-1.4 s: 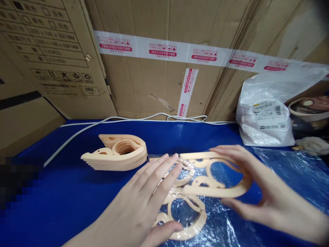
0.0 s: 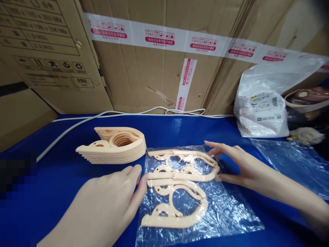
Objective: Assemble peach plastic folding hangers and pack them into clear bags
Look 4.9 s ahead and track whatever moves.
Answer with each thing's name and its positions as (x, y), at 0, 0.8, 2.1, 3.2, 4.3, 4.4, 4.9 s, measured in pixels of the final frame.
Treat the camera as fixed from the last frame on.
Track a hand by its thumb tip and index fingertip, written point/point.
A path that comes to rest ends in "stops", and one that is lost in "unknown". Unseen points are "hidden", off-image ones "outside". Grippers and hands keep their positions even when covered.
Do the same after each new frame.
peach folding hanger: (192, 167) (173, 164) stops
peach folding hanger: (113, 140) (113, 140) (113, 140) (163, 168) (180, 184) (182, 186) (184, 204)
left hand: (140, 173)/(137, 191) (143, 175)/(142, 184) (109, 152)/(113, 114) (158, 184)/(161, 146) (181, 211)/(176, 162) (184, 216)/(177, 163) (189, 235)/(181, 175)
right hand: (211, 173)/(203, 143) (191, 169)/(188, 147) (203, 161)/(198, 147) (215, 164)/(210, 162) (209, 182)/(204, 163) (205, 203)/(202, 163) (193, 228)/(184, 185)

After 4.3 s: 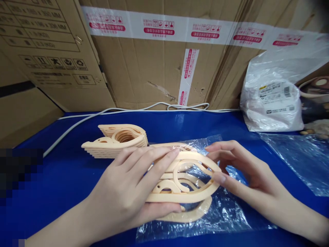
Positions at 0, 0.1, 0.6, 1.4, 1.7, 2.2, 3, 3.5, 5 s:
peach folding hanger: (180, 177) (182, 179) (184, 197) (261, 158) (243, 175) (211, 190) (184, 199) (181, 200) (177, 199)
clear plastic bag with hangers: (203, 202) (203, 202) (203, 202) (197, 192) (198, 189) (197, 189) (196, 186) stops
left hand: (181, 204)/(175, 153) (184, 209)/(176, 155) (189, 229)/(180, 167) (137, 224)/(117, 228) (137, 221)/(118, 228) (139, 223)/(120, 229) (147, 221)/(123, 228) (146, 221)/(125, 230) (141, 200)/(106, 210)
right hand: (211, 175)/(206, 155) (207, 196)/(203, 154) (194, 222)/(182, 175) (268, 174)/(248, 135) (259, 192)/(232, 149) (229, 212)/(201, 152) (220, 208)/(195, 159) (215, 204)/(193, 161) (214, 185)/(196, 148)

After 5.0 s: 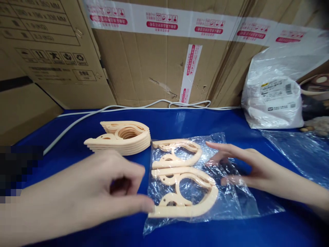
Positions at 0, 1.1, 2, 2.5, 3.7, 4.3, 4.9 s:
peach folding hanger: (120, 133) (121, 131) (186, 175) (188, 175) (253, 136) (217, 166) (191, 166)
left hand: (149, 196)/(113, 206) (116, 135)/(116, 111) (181, 203)/(179, 145) (183, 206)/(180, 147) (149, 164)/(161, 164) (151, 166)/(163, 166) (163, 180)/(172, 155)
right hand: (221, 180)/(202, 144) (233, 151)/(222, 131) (216, 166)/(222, 161) (217, 165)/(220, 162) (253, 137)/(256, 127) (222, 171)/(213, 142) (217, 170)/(211, 148)

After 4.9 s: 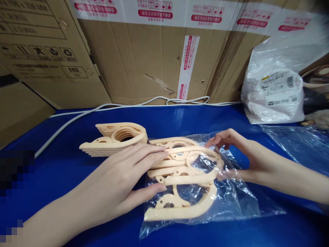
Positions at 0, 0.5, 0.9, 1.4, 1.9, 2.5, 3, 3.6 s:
peach folding hanger: (176, 144) (176, 144) (176, 144) (176, 144) (176, 144) (169, 144) (169, 137) hidden
peach folding hanger: (180, 200) (180, 200) (180, 200) hidden hidden hidden (169, 187) hidden
peach folding hanger: (189, 165) (180, 169) (187, 168) (179, 154) (175, 158) (174, 161) (173, 159) hidden
clear plastic bag with hangers: (198, 183) (198, 183) (205, 179) (205, 179) (186, 167) (183, 167) (179, 166) (167, 116)
left hand: (159, 183)/(168, 155) (165, 182)/(170, 157) (184, 190)/(191, 161) (222, 207)/(225, 181) (221, 202)/(241, 197) (224, 210)/(218, 210) (212, 220)/(210, 206) (183, 126)/(185, 125)
right hand: (216, 169)/(210, 146) (206, 172)/(201, 144) (229, 133)/(218, 127) (210, 135)/(207, 136) (185, 130)/(186, 135) (181, 136)/(178, 126) (184, 152)/(184, 139) (170, 108)/(172, 104)

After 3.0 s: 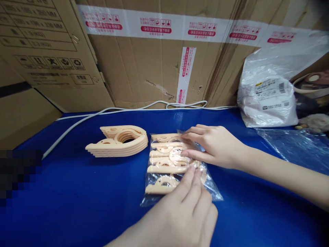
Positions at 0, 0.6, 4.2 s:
clear plastic bag with hangers: (178, 167) (167, 119) (171, 120)
left hand: (204, 212)/(204, 202) (181, 129)/(183, 128) unknown
right hand: (181, 152)/(182, 141) (169, 112)/(172, 108) unknown

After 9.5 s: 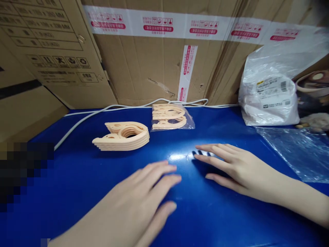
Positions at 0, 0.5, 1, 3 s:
empty clear plastic bag: (298, 151) (298, 151) (298, 151) (207, 171)
left hand: (176, 195)/(183, 172) (178, 169)/(177, 149) (176, 168)/(177, 147) (188, 193)/(190, 178)
right hand: (208, 172)/(194, 158) (199, 167)/(188, 152) (199, 167)/(185, 147) (213, 172)/(196, 166)

